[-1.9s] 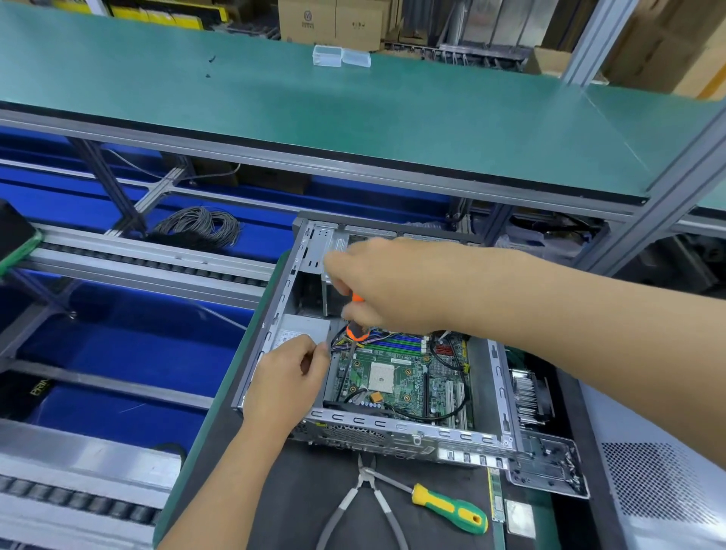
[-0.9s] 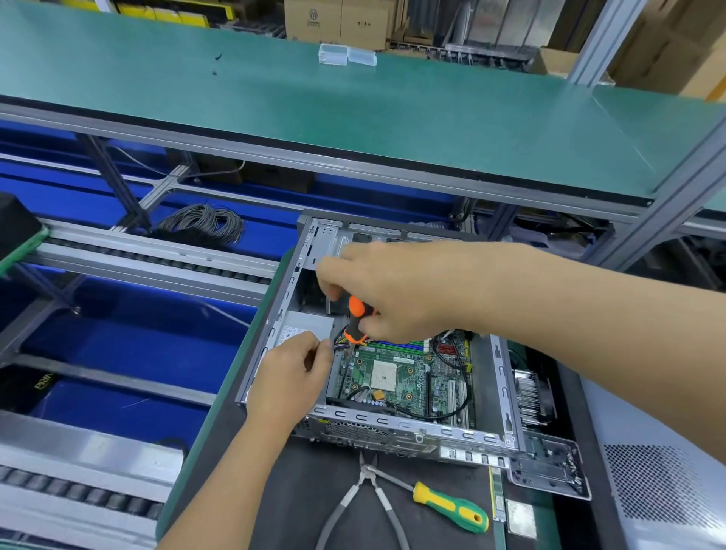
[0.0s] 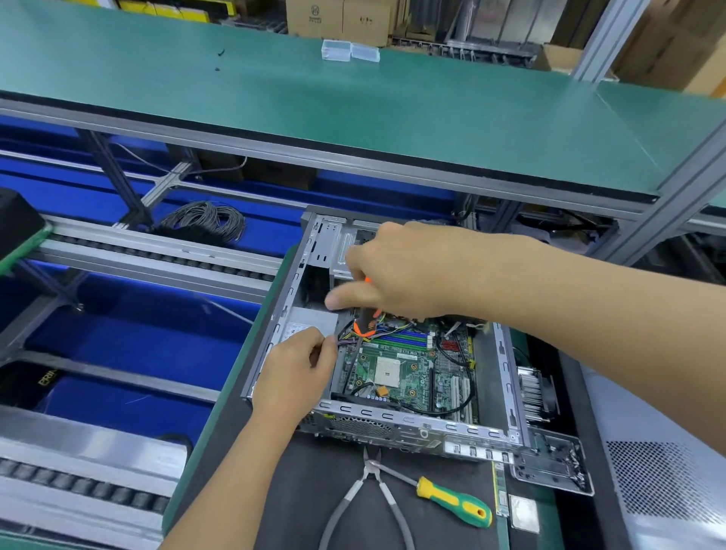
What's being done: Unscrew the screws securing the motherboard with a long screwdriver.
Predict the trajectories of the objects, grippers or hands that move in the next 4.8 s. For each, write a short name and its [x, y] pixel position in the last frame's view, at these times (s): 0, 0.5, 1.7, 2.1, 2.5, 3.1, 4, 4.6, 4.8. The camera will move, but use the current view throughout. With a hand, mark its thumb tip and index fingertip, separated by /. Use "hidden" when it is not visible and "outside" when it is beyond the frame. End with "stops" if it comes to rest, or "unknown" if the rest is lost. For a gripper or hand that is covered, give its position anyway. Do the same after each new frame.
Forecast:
long screwdriver with orange and black handle: [365, 325] [362, 329] [372, 322] [365, 326] [364, 329] [364, 295] [362, 327] [372, 321] [363, 325]
right hand: [326, 303]/[369, 280] [356, 319]/[345, 290] [335, 307]/[368, 268] [329, 298]/[364, 266] [348, 313]/[355, 278] [342, 320]/[355, 277] [356, 311]/[352, 288] [334, 284]/[372, 262] [349, 317]/[353, 281]

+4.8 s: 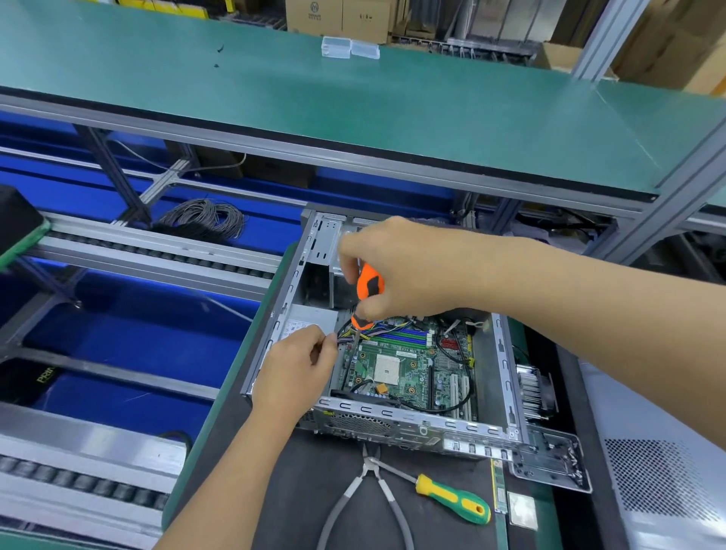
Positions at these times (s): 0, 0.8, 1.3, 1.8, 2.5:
long screwdriver with orange and black handle: [363, 322] [418, 295] [530, 269] [607, 271] [536, 325]
left hand: [329, 337]/[313, 362] [330, 332]/[315, 360] [395, 340]/[382, 352] [397, 350]/[381, 367] [401, 375]/[389, 390]
right hand: [349, 314]/[353, 279] [417, 263]/[430, 263] [554, 236]/[562, 250] [643, 232]/[638, 240] [537, 307]/[559, 305]

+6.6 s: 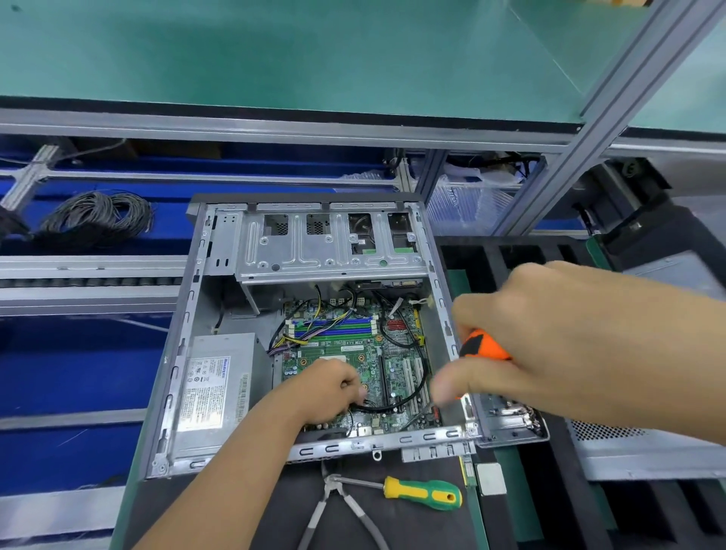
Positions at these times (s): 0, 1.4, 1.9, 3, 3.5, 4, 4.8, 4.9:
long screwdriver with orange and black handle: [479, 346] [479, 393] [483, 397] [483, 388] [485, 403] [495, 361] [483, 387] [476, 391]
left hand: [367, 386]/[360, 401] [379, 390]/[373, 410] stops
right hand: [422, 413]/[485, 341] [464, 381]/[481, 339] [462, 369]/[487, 343] [447, 409]/[458, 335] [454, 376]/[498, 340] [446, 396]/[477, 339] [457, 350]/[475, 322] [455, 393]/[459, 335]

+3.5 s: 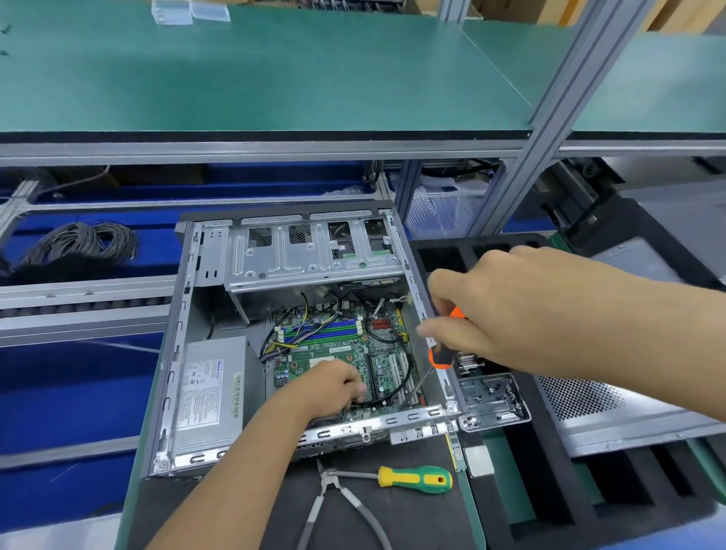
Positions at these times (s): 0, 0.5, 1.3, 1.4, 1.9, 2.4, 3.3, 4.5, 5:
long screwdriver with orange and black handle: [441, 356] [447, 321] [440, 345] [434, 349] [433, 360] [428, 352] [445, 355] [450, 371] [467, 340]
right hand: [413, 334]/[451, 306] [408, 352]/[434, 308] [416, 317]/[431, 293] [418, 353]/[418, 304] [407, 336]/[431, 309] [396, 385]/[400, 318] [406, 370]/[407, 324] [429, 344]/[433, 330] [429, 365]/[433, 323]

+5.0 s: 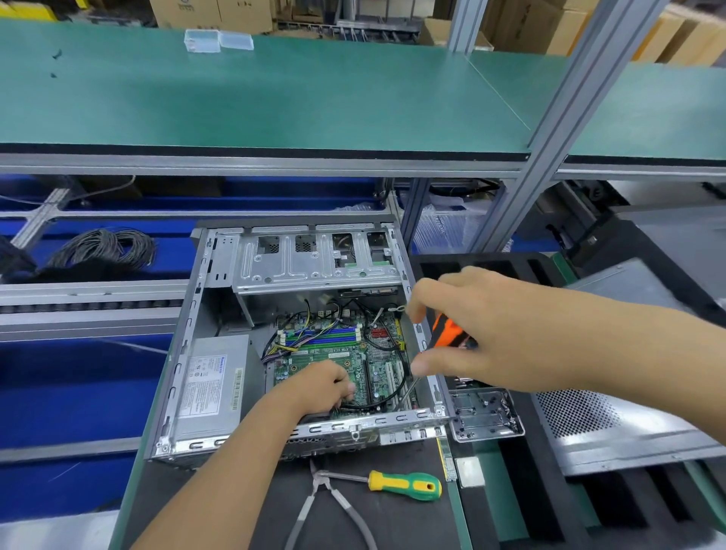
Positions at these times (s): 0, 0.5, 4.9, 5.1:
long screwdriver with orange and black handle: [444, 337] [439, 360] hidden [465, 362]
left hand: [354, 380]/[348, 398] [354, 380]/[348, 398] [386, 374]/[373, 397] [386, 374]/[373, 397]
right hand: [407, 357]/[415, 322] [416, 344]/[444, 321] unknown

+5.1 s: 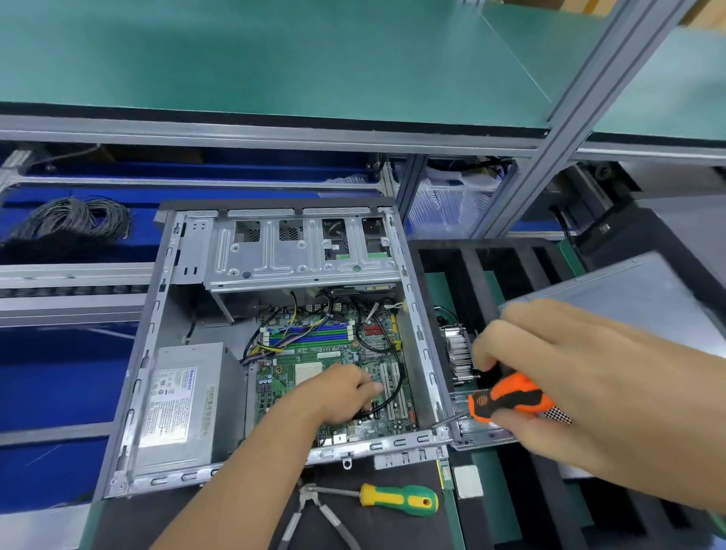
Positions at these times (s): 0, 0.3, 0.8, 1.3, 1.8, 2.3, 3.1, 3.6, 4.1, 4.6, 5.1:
right hand: [481, 436]/[480, 379] [492, 394]/[517, 369] [483, 412]/[487, 389] [471, 406]/[471, 378] [479, 441]/[468, 379] [472, 411]/[468, 370] [463, 425]/[476, 370] [475, 402]/[485, 382] [460, 442]/[462, 361] [487, 408]/[464, 362] [466, 392]/[469, 358]

